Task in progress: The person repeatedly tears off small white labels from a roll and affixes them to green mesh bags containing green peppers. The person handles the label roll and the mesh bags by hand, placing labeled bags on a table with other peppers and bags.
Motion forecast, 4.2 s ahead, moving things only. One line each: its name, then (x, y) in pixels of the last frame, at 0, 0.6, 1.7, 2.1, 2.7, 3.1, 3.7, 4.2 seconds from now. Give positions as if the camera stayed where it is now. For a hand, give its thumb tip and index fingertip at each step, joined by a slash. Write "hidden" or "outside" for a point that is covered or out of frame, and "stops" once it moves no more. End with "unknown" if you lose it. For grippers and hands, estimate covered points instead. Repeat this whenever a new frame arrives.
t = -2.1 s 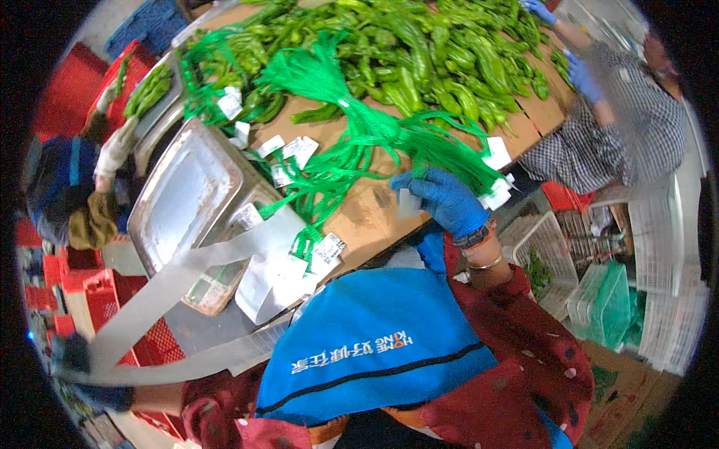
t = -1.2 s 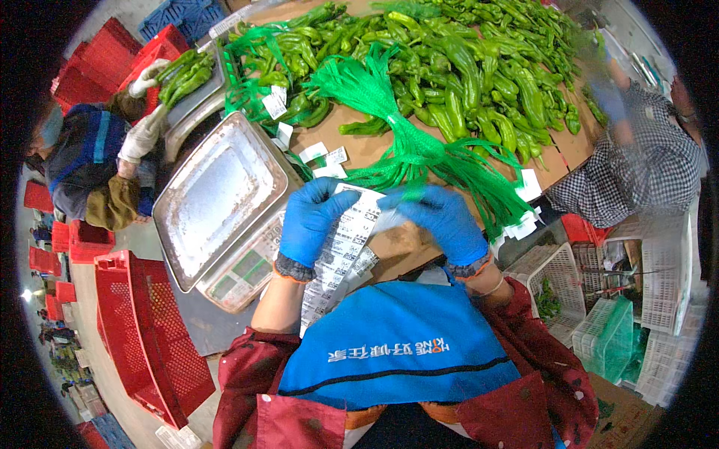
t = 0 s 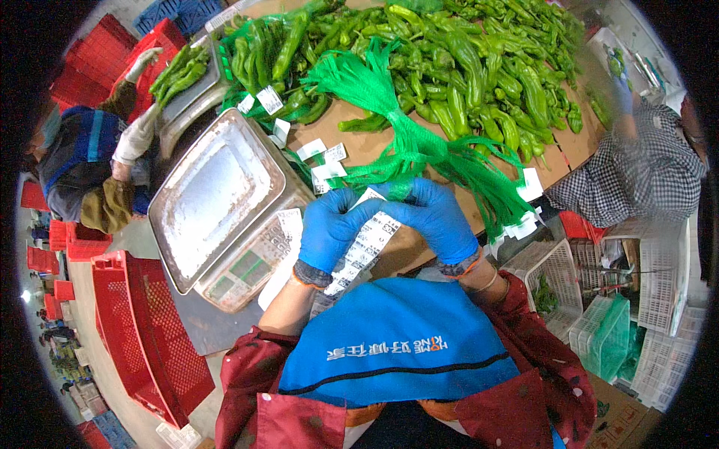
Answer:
strip of white labels: (364, 247) (342, 258) (418, 239) (352, 205) (396, 217) (382, 225) (410, 228) (410, 232)
left hand: (374, 205)/(368, 206) (355, 233)/(357, 221) (463, 207)/(467, 198) (371, 146)/(378, 146) (436, 173)/(441, 177) (427, 193)/(429, 196) (443, 183)/(451, 187) (438, 180)/(449, 185)
right hand: (388, 204)/(381, 194) (394, 190)/(388, 174) (454, 175)/(463, 132) (449, 183)/(456, 138) (471, 195)/(482, 167) (477, 199)/(487, 183) (472, 207)/(471, 197) (475, 200)/(474, 195)

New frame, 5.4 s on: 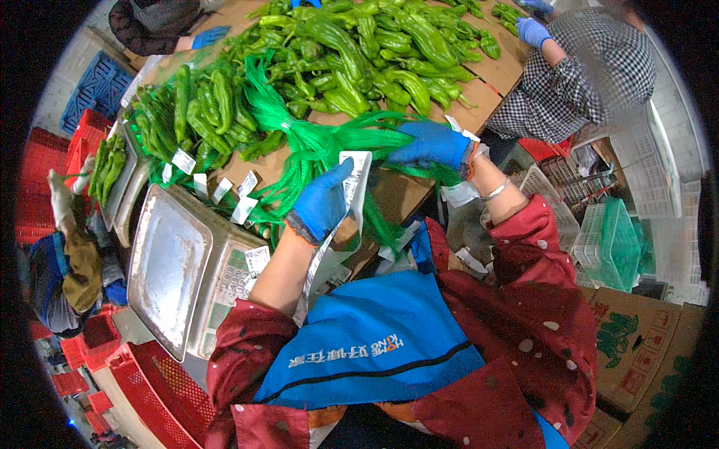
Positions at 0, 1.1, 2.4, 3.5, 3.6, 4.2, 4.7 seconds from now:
strip of white labels: (344, 222) (332, 214) (279, 271) (298, 269) (297, 269) (300, 270) (279, 288)
bundle of green mesh bags: (318, 141) (323, 141) (292, 153) (298, 152) stops
left hand: (347, 164)/(357, 154) (330, 147)/(350, 140) (270, 204)/(275, 201) (296, 223)/(294, 220) (296, 223)/(294, 220) (297, 220)/(290, 218) (281, 251)/(278, 240)
right hand: (396, 161)/(392, 149) (367, 212)/(357, 188) (311, 222)/(297, 210) (303, 200)/(297, 183) (303, 201)/(297, 184) (306, 214)/(301, 198) (318, 186)/(317, 178)

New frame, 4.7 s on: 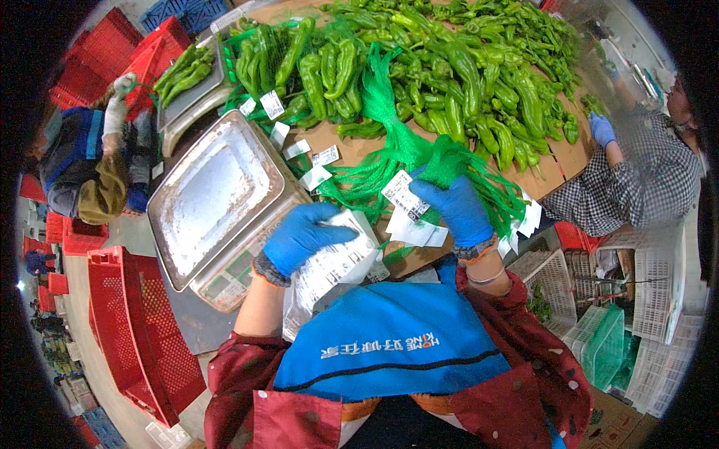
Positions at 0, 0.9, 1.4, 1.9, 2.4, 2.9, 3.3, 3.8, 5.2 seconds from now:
strip of white labels: (331, 264) (281, 248) (353, 246) (343, 238) (363, 264) (353, 257) (351, 256) (354, 259) (282, 253)
left hand: (351, 230)/(349, 219) (287, 188)/(281, 187) (371, 199)/(361, 197) (354, 188)/(354, 185) (389, 232)/(384, 219) (376, 220)/(372, 210) (375, 218)/(372, 211) (375, 212)/(364, 208) (289, 204)/(284, 207)
right hand: (412, 189)/(411, 182) (495, 173)/(486, 173) (390, 211)/(378, 189) (391, 195)/(385, 186) (402, 174)/(391, 161) (394, 204)/(386, 193) (394, 206)/(388, 194) (388, 217)/(385, 206) (482, 179)/(458, 167)

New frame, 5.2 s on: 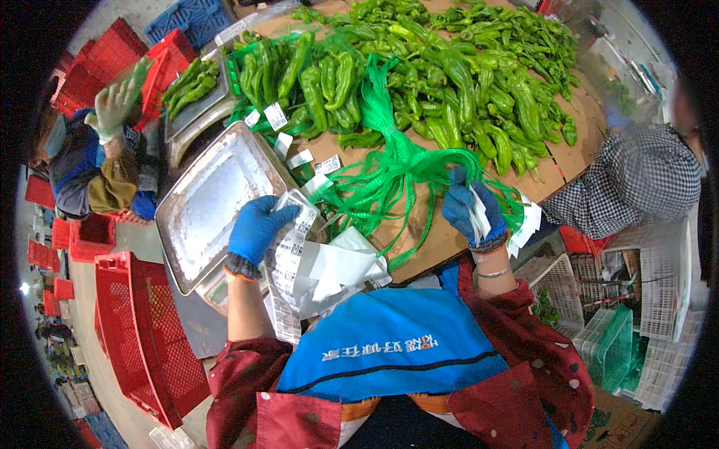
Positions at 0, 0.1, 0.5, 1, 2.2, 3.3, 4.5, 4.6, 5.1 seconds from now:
strip of white labels: (285, 258) (281, 259) (345, 251) (326, 245) (354, 264) (357, 263) (265, 271) (277, 273) (335, 257)
left hand: (293, 211)/(288, 214) (281, 209)/(278, 207) (358, 209)/(355, 202) (333, 197)/(330, 196) (371, 225)/(368, 217) (371, 225)/(362, 220) (266, 236)/(266, 225) (277, 238)/(276, 223) (357, 208)/(358, 196)
right hand: (477, 182)/(453, 171) (466, 185)/(440, 173) (375, 227)/(364, 194) (387, 200)/(382, 185) (392, 205)/(388, 198) (389, 221)/(390, 207) (453, 196)/(433, 198) (435, 200)/(413, 201) (379, 231)/(369, 223)

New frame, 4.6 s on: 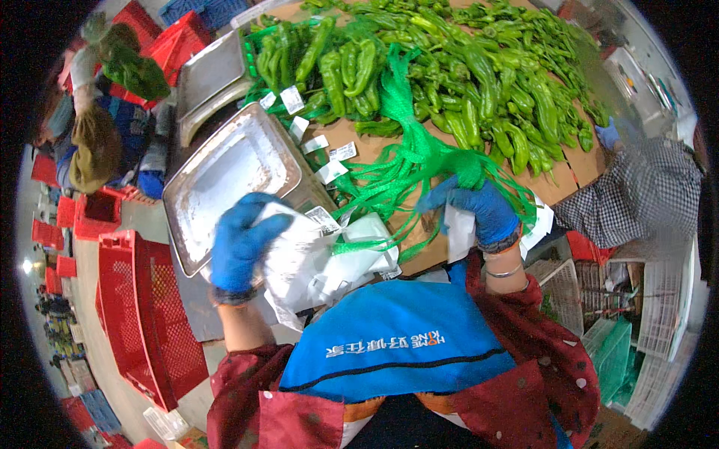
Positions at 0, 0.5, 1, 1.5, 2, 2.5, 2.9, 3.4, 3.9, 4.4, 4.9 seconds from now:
strip of white labels: (286, 258) (348, 245) (371, 253) (370, 247) (372, 249) (362, 255) (353, 265) (304, 270) (348, 241) (333, 246) (360, 253)
left hand: (289, 222)/(288, 207) (374, 197)/(375, 185) (395, 216)/(391, 205) (384, 211)/(380, 204) (387, 212)/(377, 210) (380, 234)/(379, 221) (383, 227)/(379, 209) (312, 234)/(305, 226) (367, 197)/(362, 186) (347, 200)/(348, 192) (383, 213)/(381, 205)
right hand: (454, 194)/(431, 194) (396, 221)/(385, 213) (399, 193)/(398, 182) (407, 193)/(399, 181) (405, 202)/(396, 188) (412, 198)/(411, 182) (399, 208)/(394, 188) (442, 195)/(428, 189) (388, 207)/(387, 193) (403, 176)/(398, 163) (402, 195)/(395, 183)

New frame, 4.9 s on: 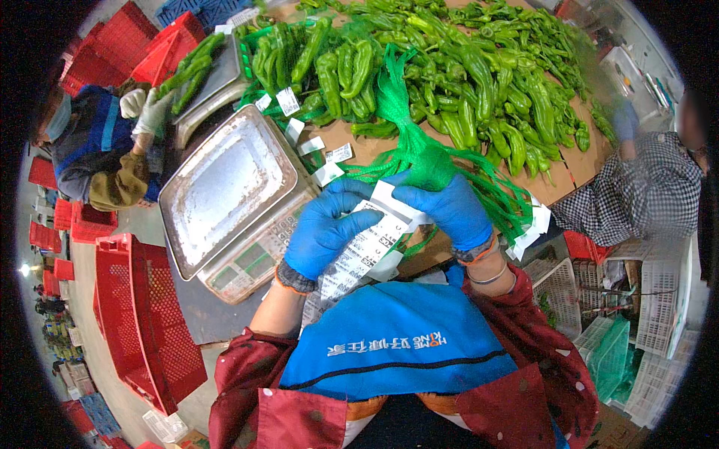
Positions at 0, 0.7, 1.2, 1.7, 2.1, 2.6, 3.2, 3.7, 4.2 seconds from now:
strip of white labels: (357, 256) (364, 245) (364, 246) (325, 267) (337, 242) (323, 247) (338, 243) (360, 251) (355, 249)
left hand: (379, 216)/(378, 207) (380, 205)/(377, 198) (380, 198)/(374, 198) (351, 231)/(349, 221) (350, 201)/(347, 195) (328, 198)/(324, 192) (357, 192)/(353, 184) (381, 223)/(379, 213) (371, 216)/(373, 205)
right hand: (398, 197)/(392, 186) (400, 188)/(396, 179) (395, 201)/(389, 183) (424, 175)/(423, 165) (411, 215)/(407, 206) (381, 215)/(369, 197) (377, 203)/(377, 191) (399, 179)/(388, 173) (404, 198)/(390, 188)

